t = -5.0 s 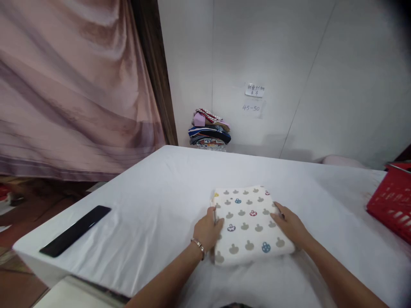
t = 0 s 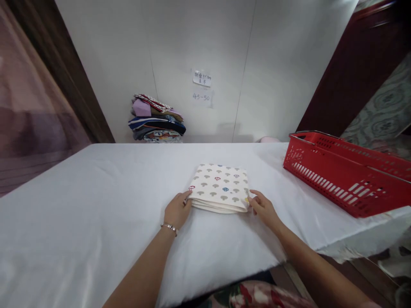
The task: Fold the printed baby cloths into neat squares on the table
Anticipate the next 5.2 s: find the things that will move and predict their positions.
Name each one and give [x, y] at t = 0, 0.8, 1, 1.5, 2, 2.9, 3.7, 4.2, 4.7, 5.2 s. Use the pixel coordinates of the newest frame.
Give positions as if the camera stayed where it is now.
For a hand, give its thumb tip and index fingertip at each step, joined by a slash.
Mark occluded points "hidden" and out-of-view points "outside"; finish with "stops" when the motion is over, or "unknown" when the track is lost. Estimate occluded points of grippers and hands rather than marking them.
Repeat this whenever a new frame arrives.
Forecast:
left hand: [189, 200]/[191, 192] [197, 173]/[194, 182] [201, 170]/[197, 177] [204, 168]/[199, 172] [205, 165]/[200, 170] [202, 179]/[197, 182] [212, 203]/[214, 195] [226, 207]/[226, 204] [227, 200]/[226, 200] [230, 202]/[228, 205]
right hand: [249, 198]/[247, 192] [241, 178]/[245, 171] [241, 175]/[247, 170] [243, 174]/[247, 167] [242, 169]/[245, 164] [243, 182]/[247, 172] [247, 199]/[241, 193] [245, 205]/[237, 202] [240, 201]/[235, 194] [241, 194]/[236, 188]

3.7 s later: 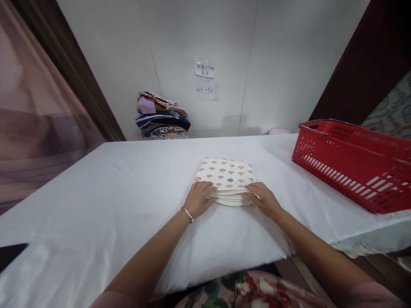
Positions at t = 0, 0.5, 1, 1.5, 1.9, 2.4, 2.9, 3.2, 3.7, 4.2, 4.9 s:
left hand: [215, 197]/[217, 189] [229, 201]/[229, 198] [230, 194]/[230, 194] [234, 196]/[231, 200] [234, 198]/[233, 201] [217, 196]/[222, 186] [202, 188]/[208, 187] [199, 193]/[208, 189] [215, 189]/[216, 179] [216, 194]/[216, 183] [247, 196]/[245, 194]
right hand: [250, 194]/[244, 188] [248, 200]/[241, 196] [243, 195]/[238, 188] [244, 189]/[239, 182] [243, 204]/[239, 196] [243, 198]/[239, 194] [248, 193]/[238, 189] [247, 199]/[237, 195] [250, 204]/[237, 195] [225, 195]/[224, 182] [253, 185]/[255, 190]

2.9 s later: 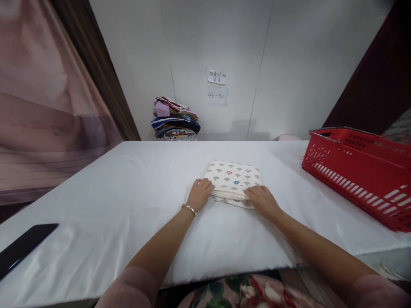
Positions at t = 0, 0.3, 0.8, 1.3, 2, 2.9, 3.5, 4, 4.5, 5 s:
left hand: [209, 188]/[215, 187] [206, 192]/[215, 189] [222, 190]/[223, 180] [223, 195]/[223, 184] [254, 199]/[251, 197] [254, 194]/[256, 195] [257, 207]/[258, 201] [222, 188]/[223, 186] [207, 182]/[206, 180] [222, 179]/[217, 169]
right hand: [254, 197]/[244, 192] [253, 202]/[243, 198] [256, 208]/[243, 198] [231, 196]/[230, 184] [259, 189]/[261, 194] [256, 193]/[257, 194] [264, 190]/[262, 187] [245, 206]/[244, 192] [255, 191]/[258, 182] [236, 176]/[239, 165]

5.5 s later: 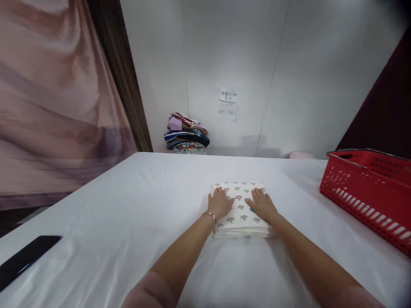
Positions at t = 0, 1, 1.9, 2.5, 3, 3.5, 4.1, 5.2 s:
left hand: [234, 197]/[227, 189] [226, 190]/[221, 184] [213, 214]/[206, 206] [224, 223]/[225, 223] [225, 221]/[225, 223] [222, 224]/[231, 227] [229, 223]/[232, 223] [228, 223]/[230, 228]
right hand: [247, 199]/[251, 191] [251, 195]/[253, 188] [265, 217]/[264, 208] [260, 229]/[254, 220] [262, 227]/[255, 221] [263, 224]/[257, 220] [260, 226]/[254, 223] [262, 227]/[256, 226]

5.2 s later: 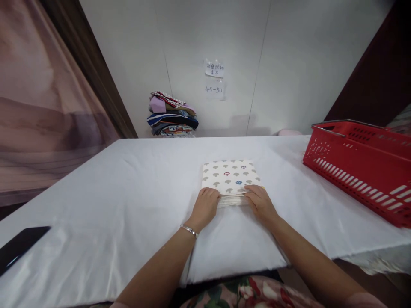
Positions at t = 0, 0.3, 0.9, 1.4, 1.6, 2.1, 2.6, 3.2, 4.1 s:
left hand: [217, 197]/[220, 201] [220, 199]/[221, 197] [213, 198]/[221, 199] [219, 199]/[221, 198] [219, 198]/[222, 200] [218, 198]/[222, 201] [222, 201]/[223, 197] [217, 198]/[216, 202] [205, 198]/[211, 199]

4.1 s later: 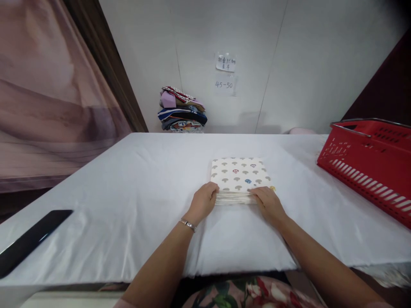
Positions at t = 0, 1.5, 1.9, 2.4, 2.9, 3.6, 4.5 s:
white mushroom-print baby cloth: [241, 179] [240, 178] [240, 178] [240, 180] [228, 172] stops
left hand: [213, 193]/[219, 195] [217, 194]/[217, 197] [223, 191]/[228, 186] [214, 164]/[209, 164] [208, 154]/[200, 150] [201, 174]/[197, 170] [197, 187]/[199, 191]
right hand: [256, 195]/[250, 192] [255, 199]/[247, 197] [247, 201]/[245, 186] [260, 170]/[262, 164] [247, 166]/[250, 158] [241, 177]/[240, 172] [207, 184]/[202, 186]

